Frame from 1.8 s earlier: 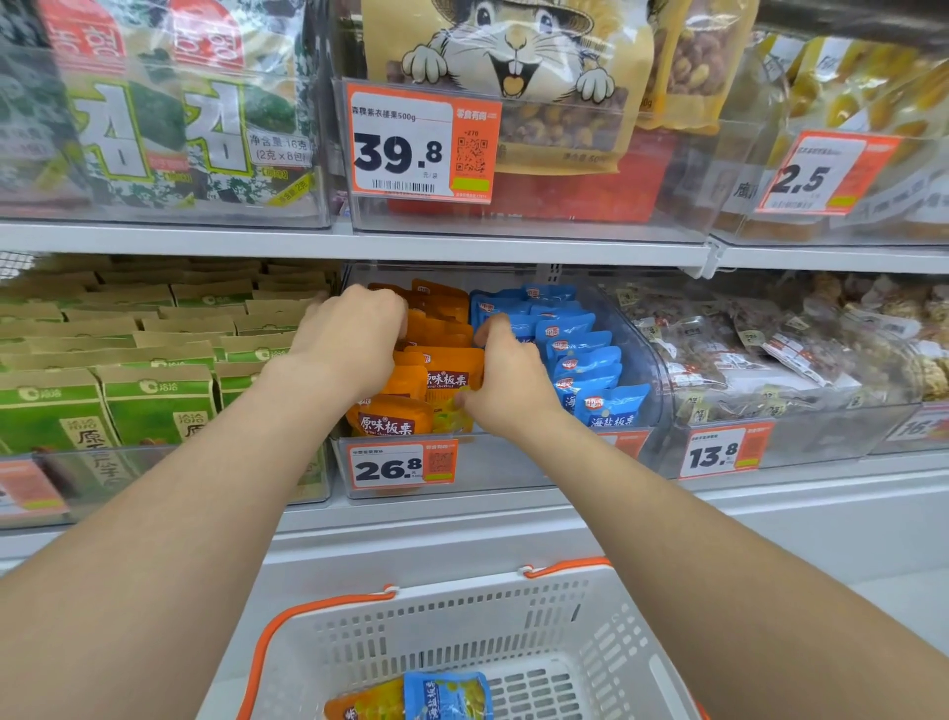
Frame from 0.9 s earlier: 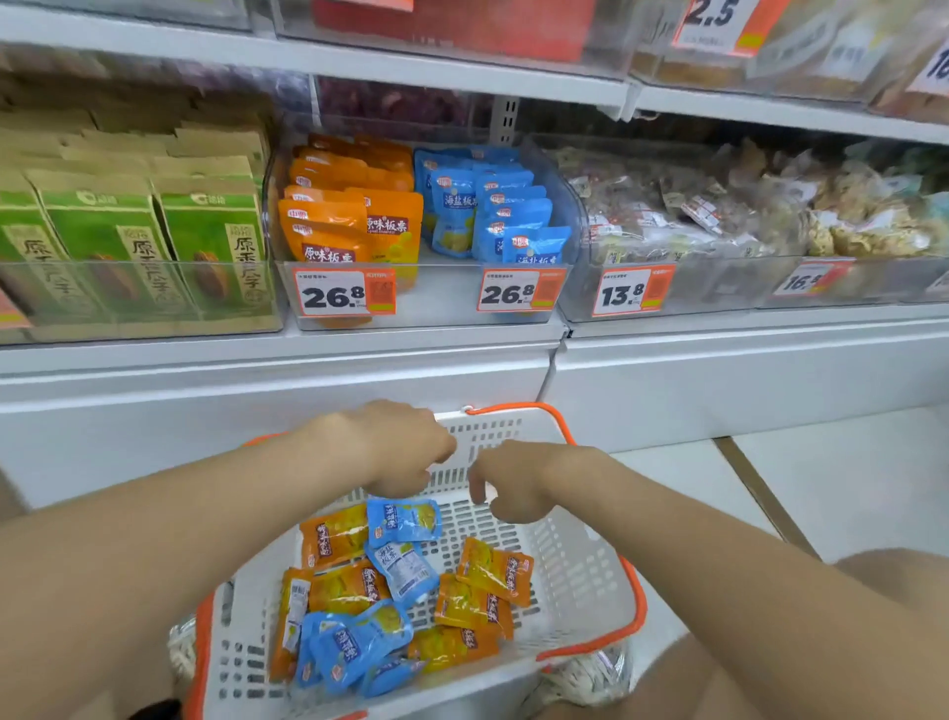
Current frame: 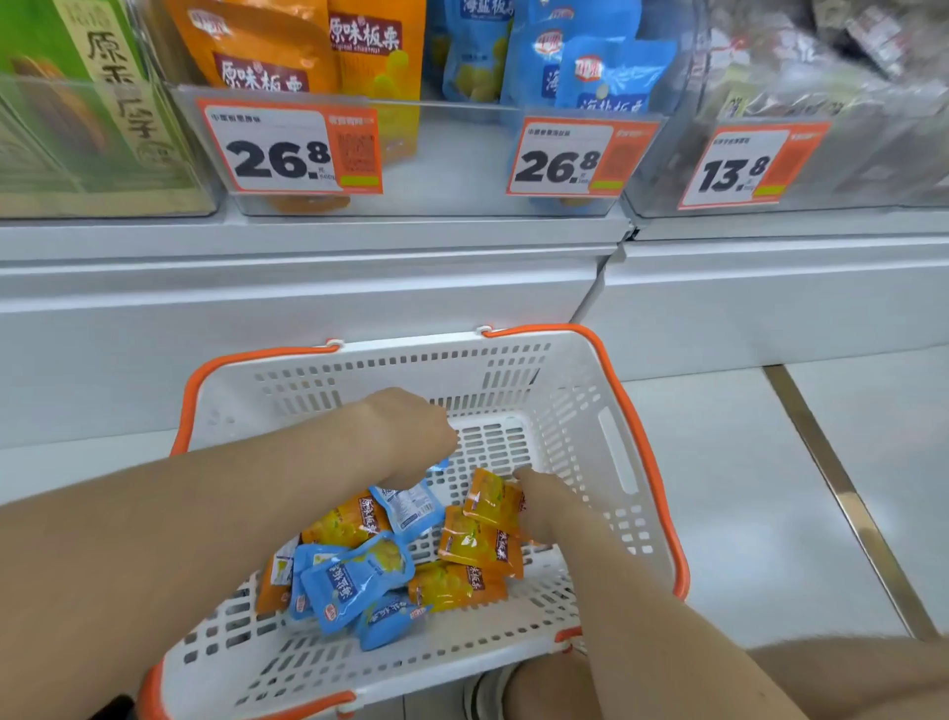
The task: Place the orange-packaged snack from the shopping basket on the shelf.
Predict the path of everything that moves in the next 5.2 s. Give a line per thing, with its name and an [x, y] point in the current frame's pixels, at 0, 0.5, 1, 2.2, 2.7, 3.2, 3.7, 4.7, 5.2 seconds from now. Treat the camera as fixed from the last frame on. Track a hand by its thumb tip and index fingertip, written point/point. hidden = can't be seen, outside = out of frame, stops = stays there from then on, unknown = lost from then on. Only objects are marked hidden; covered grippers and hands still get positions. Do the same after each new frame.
orange chestnut snack pouch: [495, 500] [477, 507] [443, 453] outside [407, 43] [400, 76] [373, 72] [387, 76] [387, 76]
left hand: [412, 441]/[419, 449] [409, 436]/[415, 444] [390, 430]/[407, 402] [293, 33]/outside outside outside [361, 64]/outside [395, 347]/[388, 345] [333, 540]/[350, 540]
right hand: [524, 509]/[516, 483] [502, 540]/[520, 482] [460, 444]/[480, 455] outside [423, 42]/outside [413, 73]/[412, 12] [377, 78]/[376, 1] [474, 384]/[443, 358] [457, 540]/[422, 510]

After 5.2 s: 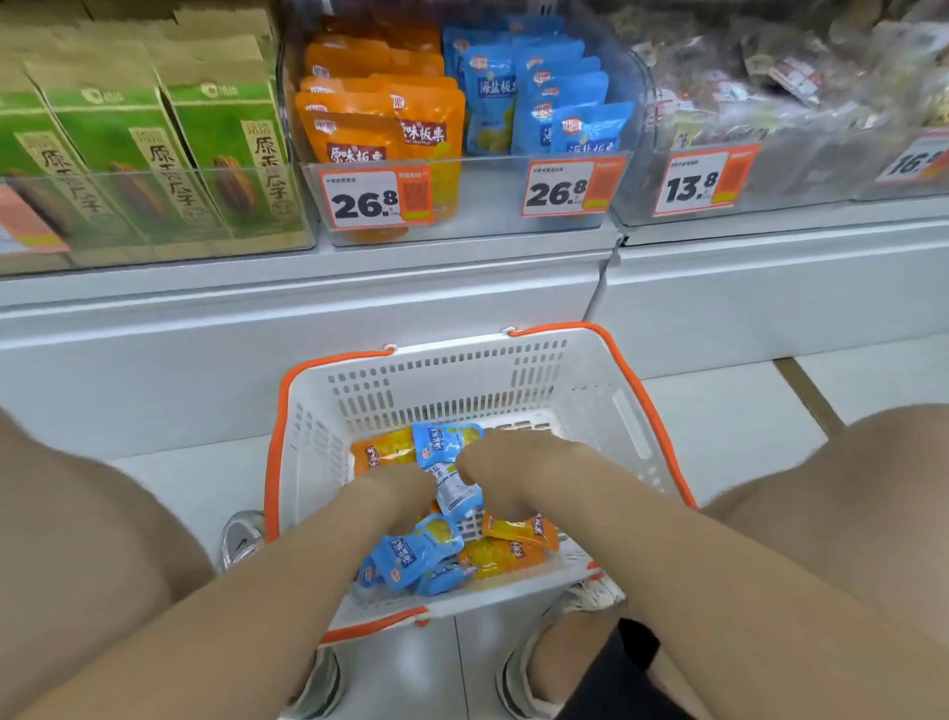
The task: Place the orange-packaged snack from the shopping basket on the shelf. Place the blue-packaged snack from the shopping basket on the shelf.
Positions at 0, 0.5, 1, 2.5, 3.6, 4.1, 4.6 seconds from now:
blue chestnut snack pouch: [415, 551] [449, 539] [439, 528] [488, 172] [505, 92] [507, 118] [498, 111]
left hand: [397, 507]/[410, 511] [419, 563]/[450, 522] [419, 546]/[429, 508] [483, 192]/[477, 140] [480, 85]/[478, 32] [488, 102]/[485, 57] [526, 50]/[527, 36]
right hand: [501, 484]/[471, 468] [495, 462]/[475, 459] [503, 461]/[484, 459] [521, 206]/[495, 210] [642, 64]/[605, 63] [628, 74]/[594, 79] [587, 92]/[563, 97]

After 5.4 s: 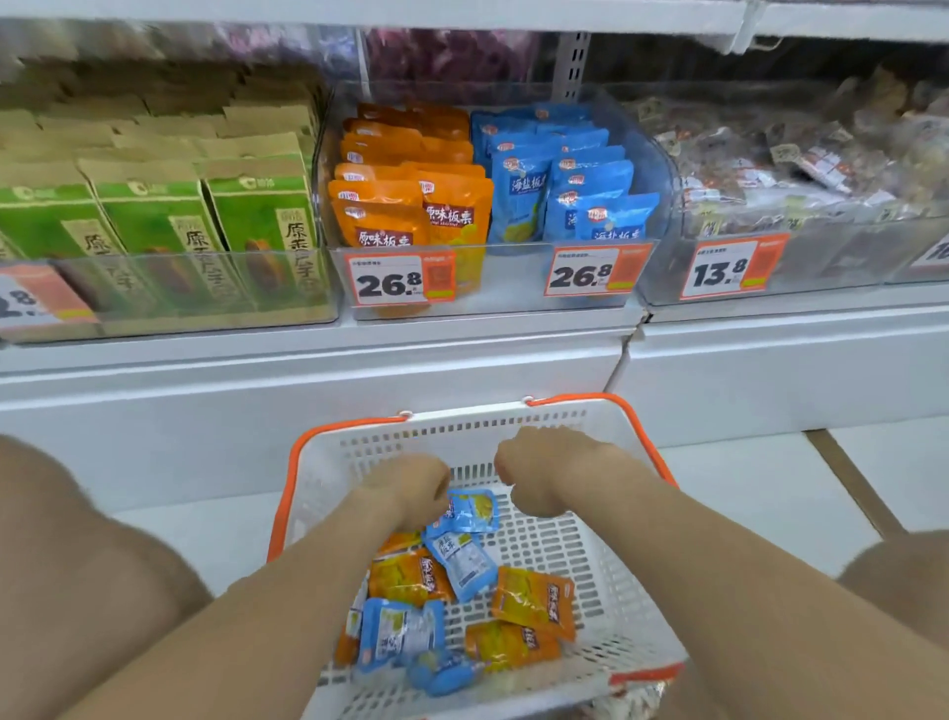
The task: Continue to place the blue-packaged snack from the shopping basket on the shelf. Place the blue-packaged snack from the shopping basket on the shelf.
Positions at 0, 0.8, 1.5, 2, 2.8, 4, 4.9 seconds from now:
blue chestnut snack pouch: [467, 511] [471, 501] [505, 488] [517, 431] [528, 162] [536, 219] [533, 208]
left hand: [439, 493]/[433, 499] [449, 507]/[446, 505] [506, 420]/[496, 417] [523, 439]/[510, 396] [550, 161]/[531, 87] [550, 172]/[545, 125] [461, 495]/[460, 501]
right hand: [525, 483]/[509, 474] [526, 444]/[522, 448] [528, 444]/[525, 421] [543, 385]/[535, 383] [689, 180]/[650, 173] [605, 192]/[608, 161] [533, 509]/[521, 512]

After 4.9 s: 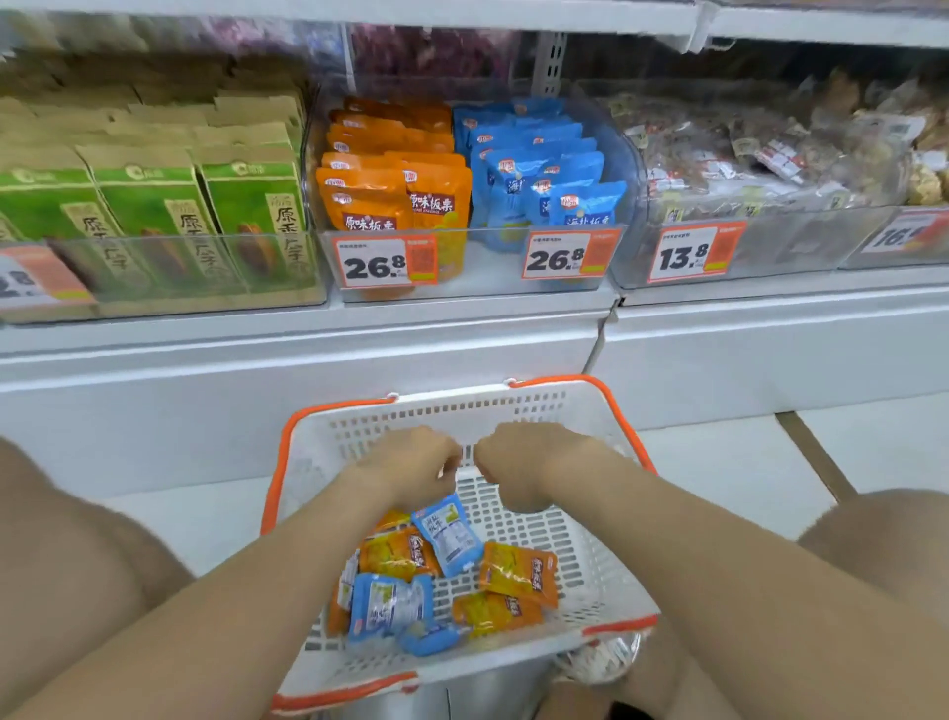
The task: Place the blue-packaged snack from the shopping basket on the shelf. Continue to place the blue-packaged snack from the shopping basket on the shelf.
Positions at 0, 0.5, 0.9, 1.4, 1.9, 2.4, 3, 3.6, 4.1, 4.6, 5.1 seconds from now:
blue chestnut snack pouch: [432, 637] [418, 631] [433, 586] [476, 401] [480, 366] [516, 158] [520, 172] [516, 193] [508, 209] stops
left hand: [446, 469]/[445, 475] [457, 649]/[461, 623] [428, 540]/[426, 542] [438, 376]/[452, 395] [460, 329]/[466, 333] [508, 133]/[499, 132] [511, 146]/[495, 119] [500, 165]/[506, 137] [549, 152]/[527, 151] [491, 185]/[498, 180] [398, 471]/[388, 482]
right hand: [512, 478]/[501, 482] [477, 503]/[470, 501] [493, 481]/[474, 481] [480, 427]/[488, 398] [475, 380]/[469, 346] [611, 204]/[575, 197] [564, 174]/[565, 127] [574, 172]/[569, 164] [564, 199]/[588, 158] [537, 239]/[530, 236] [481, 477]/[479, 476]

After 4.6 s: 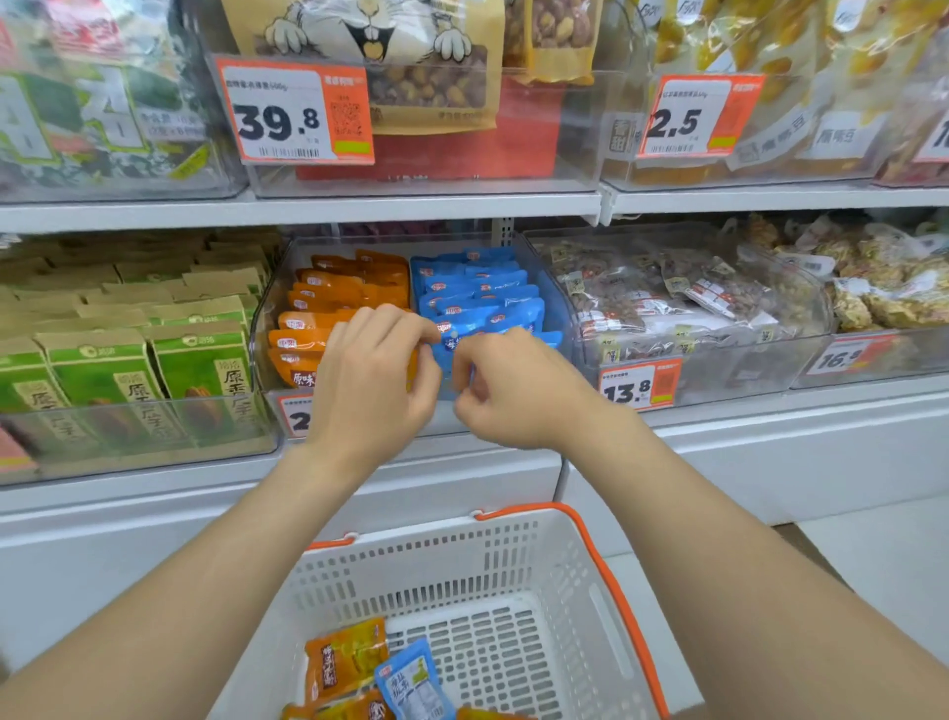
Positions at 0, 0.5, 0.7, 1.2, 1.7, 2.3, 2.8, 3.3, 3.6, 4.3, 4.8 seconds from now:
blue chestnut snack pouch: outside outside outside outside outside [402, 602] [411, 546] [416, 379] [422, 310] [468, 344] [462, 357]
left hand: [422, 349]/[429, 344] [346, 635]/[334, 649] outside outside outside [370, 567]/[385, 583] [413, 548]/[411, 507] [437, 394]/[406, 366] [432, 319]/[406, 298] [460, 351]/[460, 298] [468, 366]/[453, 324]
right hand: [470, 395]/[465, 390] [430, 647]/[430, 644] [430, 666]/[425, 675] [406, 648]/[397, 642] [410, 638]/[403, 638] [405, 608]/[418, 570] [422, 526]/[427, 507] [467, 379]/[463, 345] [532, 351]/[487, 306] [538, 336]/[505, 327] [541, 334]/[509, 324]

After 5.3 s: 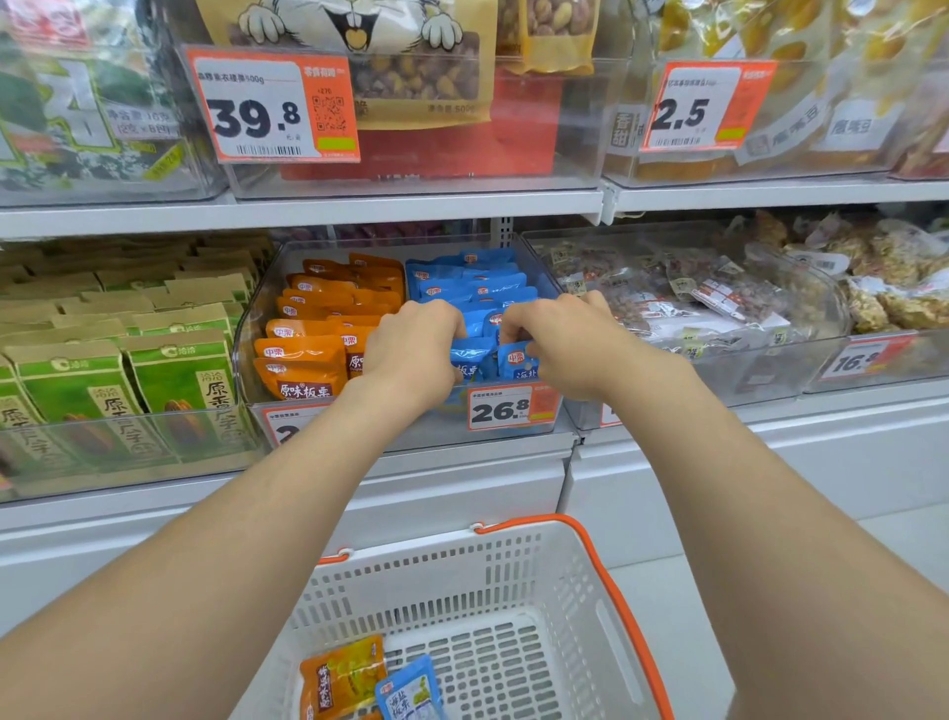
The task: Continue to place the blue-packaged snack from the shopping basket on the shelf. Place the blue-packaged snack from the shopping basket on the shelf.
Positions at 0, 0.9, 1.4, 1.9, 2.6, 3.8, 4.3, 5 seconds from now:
blue chestnut snack pouch: [411, 692] [411, 692] [411, 692] [411, 692] outside [441, 561] [447, 463] [453, 346]
left hand: [461, 370]/[457, 325] [467, 362]/[450, 316] [446, 338]/[434, 309] [409, 569]/[401, 565] [393, 711]/[413, 656] [417, 506]/[415, 542] [444, 476]/[426, 458] [410, 404]/[410, 328]
right hand: [546, 342]/[510, 340] [522, 355]/[503, 322] [503, 365]/[486, 355] [441, 639]/[435, 639] [462, 642]/[452, 644] [448, 546]/[444, 539] [453, 441]/[434, 400] [476, 328]/[457, 293]

